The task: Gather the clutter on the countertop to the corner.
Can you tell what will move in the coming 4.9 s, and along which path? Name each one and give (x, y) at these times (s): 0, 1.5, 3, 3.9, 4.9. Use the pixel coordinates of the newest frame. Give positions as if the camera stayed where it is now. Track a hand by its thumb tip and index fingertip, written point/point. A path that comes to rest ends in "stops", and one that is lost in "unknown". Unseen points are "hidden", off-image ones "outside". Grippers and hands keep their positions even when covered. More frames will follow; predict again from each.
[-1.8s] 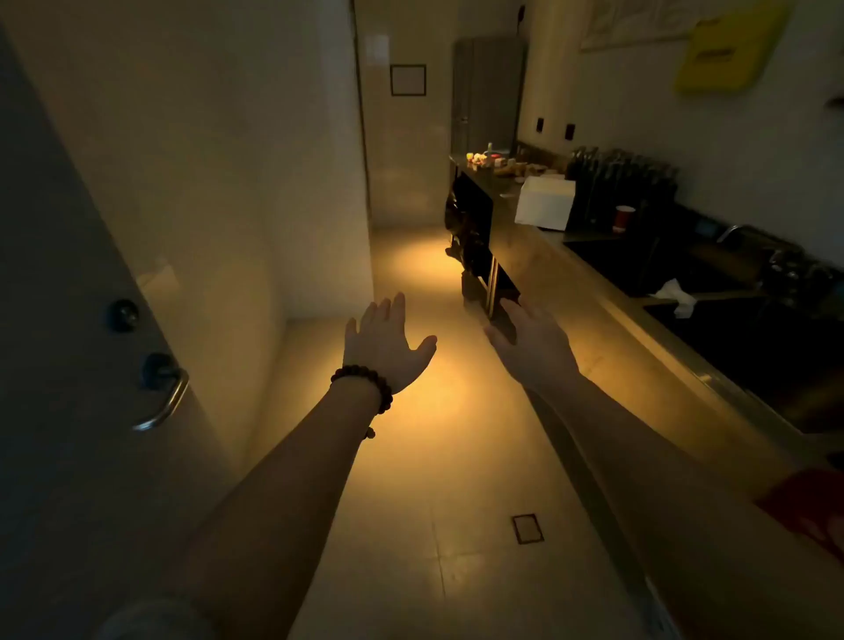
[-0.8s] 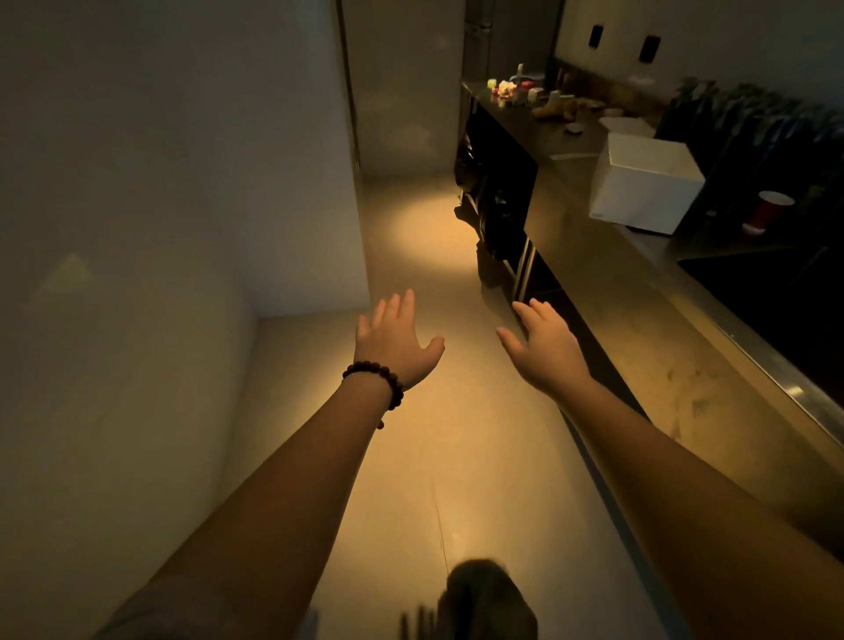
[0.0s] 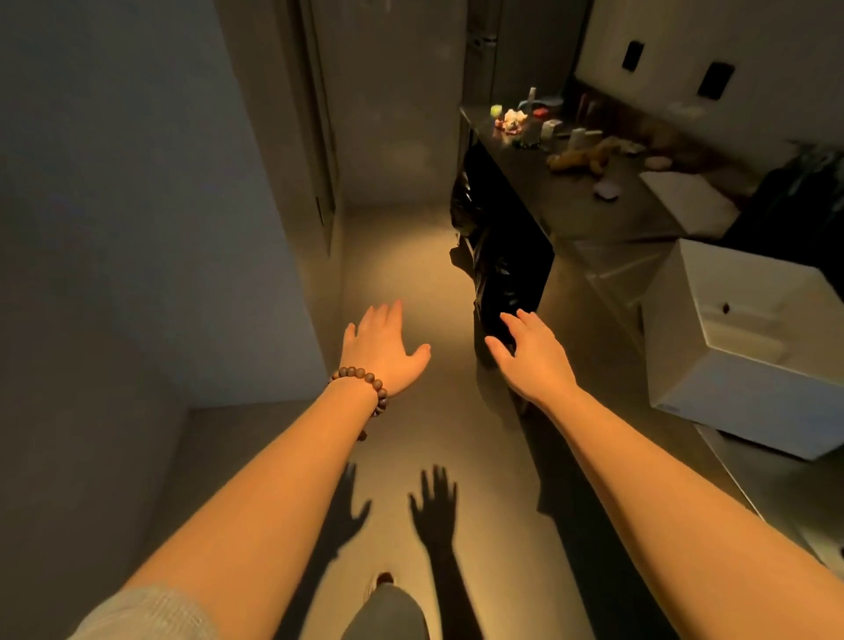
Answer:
red gingham bear scrunchie: hidden (499, 91) hidden (516, 115) (574, 78)
dark green keychain: hidden (526, 145) (526, 145) (528, 140) (591, 86)
left hand: (427, 342)/(397, 295) (485, 122)/(483, 108) (525, 113)/(540, 103) (517, 129)/(528, 124) (576, 90)/(586, 84)
right hand: (490, 335)/(504, 309) (522, 119)/(530, 120) (540, 121)/(555, 120) (523, 140)/(529, 141) (596, 84)/(603, 81)

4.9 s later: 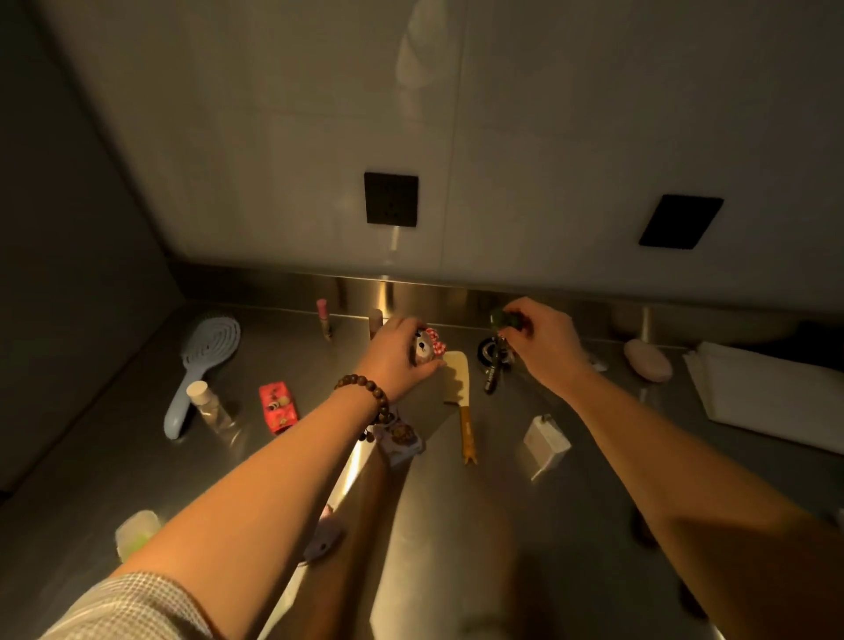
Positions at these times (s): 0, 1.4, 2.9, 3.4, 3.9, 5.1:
dark green keychain: (498, 338) (460, 331) stops
yellow comb with brown handle: (462, 399) (462, 392) (455, 360) (457, 361) (455, 352) (442, 351)
white charger plug: (546, 442) (546, 442) (502, 323) stops
yellow and white snack packet: (562, 361) (562, 361) (562, 361) (554, 361) (550, 353) (591, 358)
brown teddy bear: (687, 489) (687, 489) (687, 489) (687, 489) (687, 489) (684, 510)
left hand: (443, 359)/(427, 322) (478, 440)/(463, 365) (503, 411)/(463, 351) (511, 407)/(465, 352) (509, 382)/(478, 348) (753, 540)/(706, 472)
right hand: (502, 327)/(499, 309) (493, 383)/(500, 345) (504, 332)/(506, 310) (524, 386)/(555, 359) (524, 368)/(545, 348) (834, 554)/outside

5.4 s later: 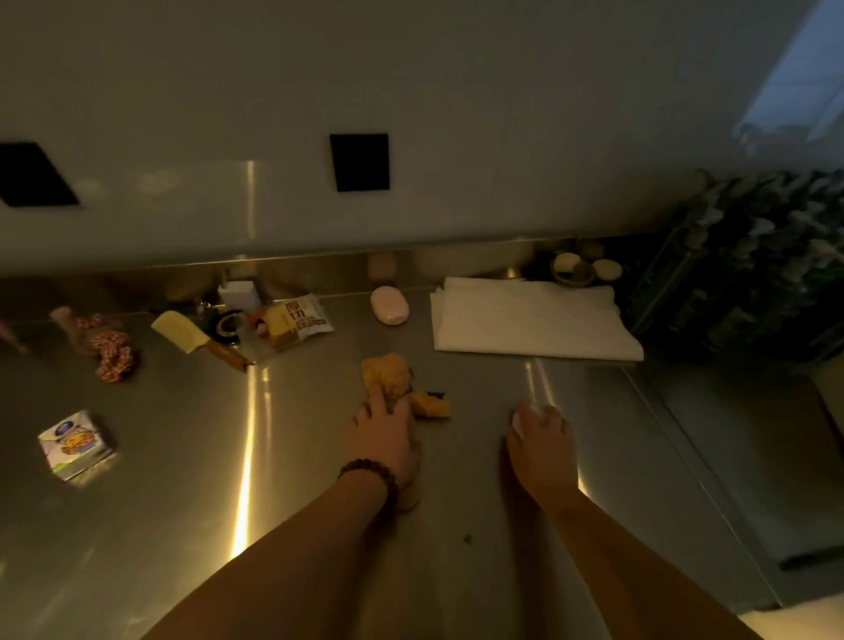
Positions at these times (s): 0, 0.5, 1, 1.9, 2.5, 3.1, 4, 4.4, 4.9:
brown teddy bear: (396, 409) (333, 338) (251, 318) (250, 321) (229, 327) stops
small lilac lidded container: (524, 421) (416, 358) (318, 303) (303, 304) stops
pink oval case: (389, 305) (389, 305) (389, 305) (381, 303) (268, 367) (259, 364) (274, 364) stops
pale pink fluffy scrunchie: outside outside outside outside outside outside outside outside (49, 487)
white cartoon tissue pack: (74, 445) (74, 445) (74, 445) (74, 445) (74, 445) (74, 445) (74, 445) (73, 438) (105, 423)
left hand: (420, 440)/(407, 393) (338, 360)/(338, 331) (252, 331)/(256, 310) (275, 333)/(255, 309) (231, 363)/(210, 325) (243, 359)/(216, 333) outside outside outside
right hand: (513, 426)/(523, 398) (404, 368)/(412, 341) (305, 308)/(314, 280) (371, 315)/(374, 291) (265, 385)/(251, 348) (251, 378)/(241, 339) (106, 496)/(82, 470) (1, 509)/(8, 442) (74, 447)/(75, 416)

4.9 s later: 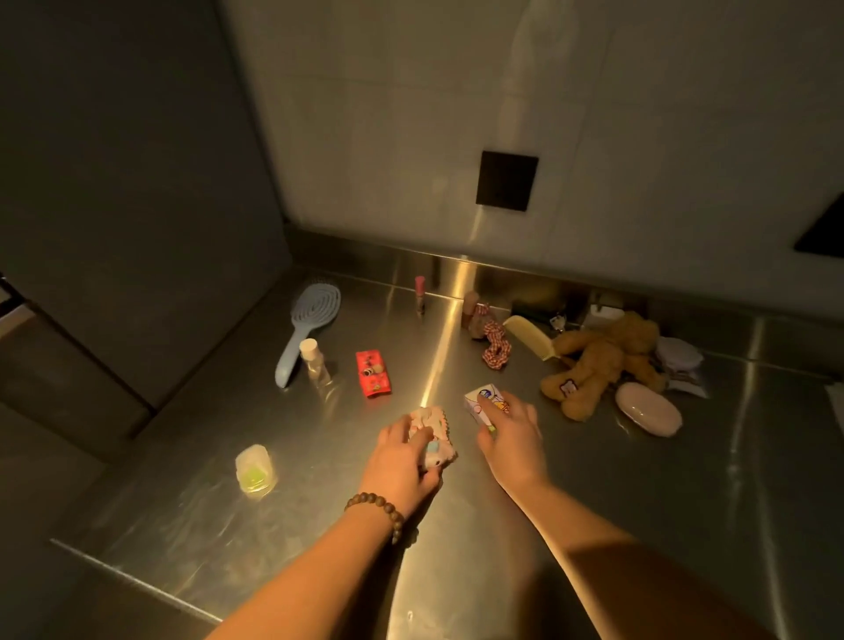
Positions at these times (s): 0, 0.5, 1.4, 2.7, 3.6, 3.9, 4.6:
pale pink fluffy scrunchie: (431, 438) (485, 364) (525, 354) (535, 346) stops
white cartoon tissue pack: (485, 404) (531, 314) stops
small clear case with green contents: (255, 470) (255, 470) (255, 470) (361, 419) hidden hidden hidden
red tissue pack: (373, 372) (373, 372) (373, 372) (417, 379) (548, 314) (558, 310) (562, 315)
left hand: (440, 462)/(433, 428) (498, 381)/(488, 352) (512, 358)/(487, 327) (380, 426)/(355, 394) (522, 381)/(508, 337) (542, 390)/(518, 338) (343, 347)/(321, 309)
right hand: (483, 421)/(482, 392) (536, 321)/(536, 299) (535, 340)/(529, 311) (420, 385)/(409, 362) (553, 332)/(546, 305) (542, 338)/(542, 304) (407, 307)/(402, 274)

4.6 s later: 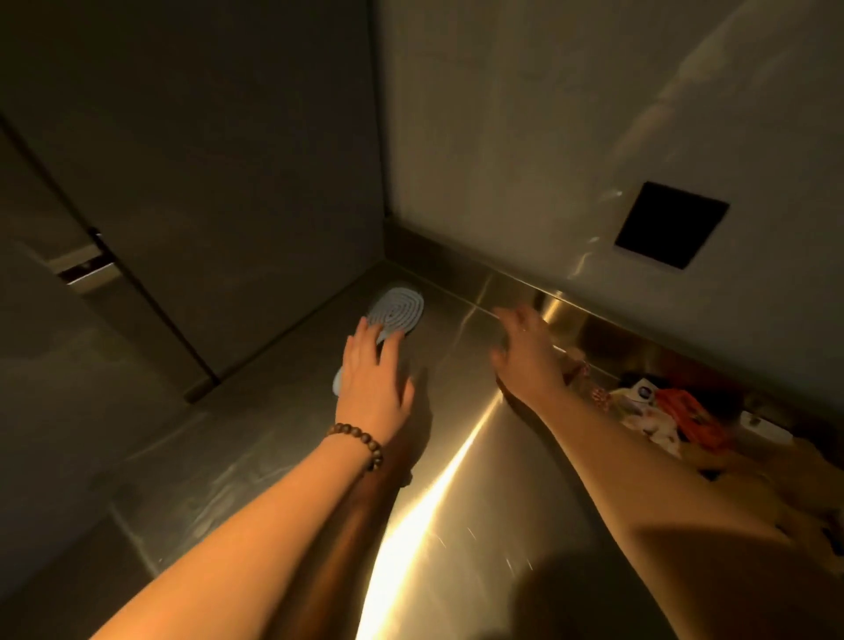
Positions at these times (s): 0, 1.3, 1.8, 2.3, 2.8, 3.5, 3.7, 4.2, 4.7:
small clear bottle with white cap: hidden (579, 378) (580, 385) (598, 384) stops
left hand: (408, 379)/(395, 330) (586, 383)/(588, 359) (626, 434)/(576, 343) (662, 426)/(614, 358) (654, 441)/(614, 362) (645, 576)/(617, 483) outside/(642, 547) outside/(571, 592) (399, 528)/(376, 448)
right hand: (493, 347)/(497, 308) (626, 360)/(622, 349) (625, 422)/(652, 384) (624, 445)/(650, 411) (639, 440)/(664, 403) outside/(749, 602) outside outside (459, 569)/(495, 521)

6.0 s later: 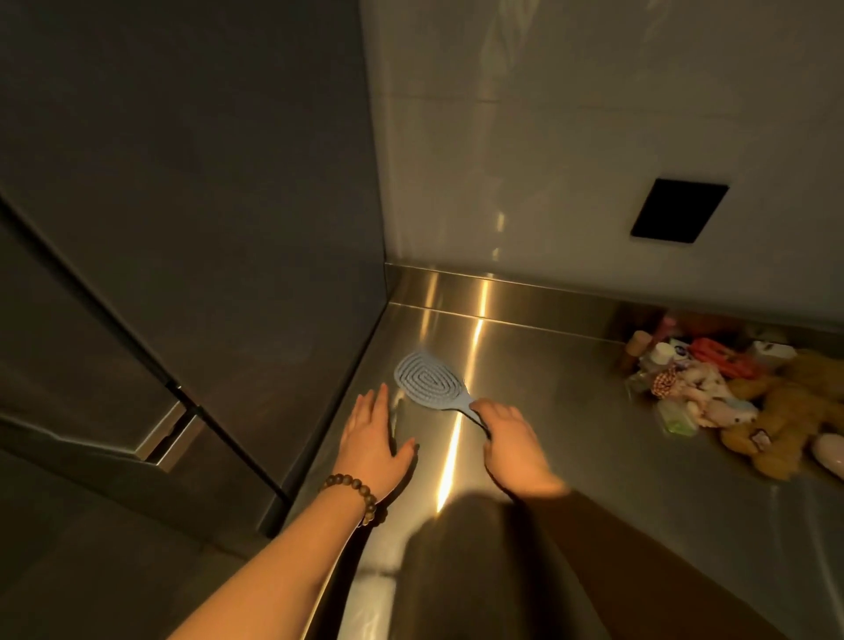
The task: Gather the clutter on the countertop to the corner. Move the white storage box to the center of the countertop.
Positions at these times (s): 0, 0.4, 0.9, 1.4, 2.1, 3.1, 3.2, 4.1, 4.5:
light blue hairbrush: (439, 387) (479, 407) (697, 393) (763, 377) (766, 383) (766, 383) (766, 383) hidden hidden
left hand: (415, 434)/(380, 378) (480, 447)/(438, 379) (684, 423)/(649, 348) (768, 410)/(719, 355) (831, 464)/(772, 391) outside outside unknown
right hand: (498, 438)/(471, 400) (535, 441)/(534, 419) (792, 450)/(784, 425) (842, 398)/(828, 372) outside outside outside unknown

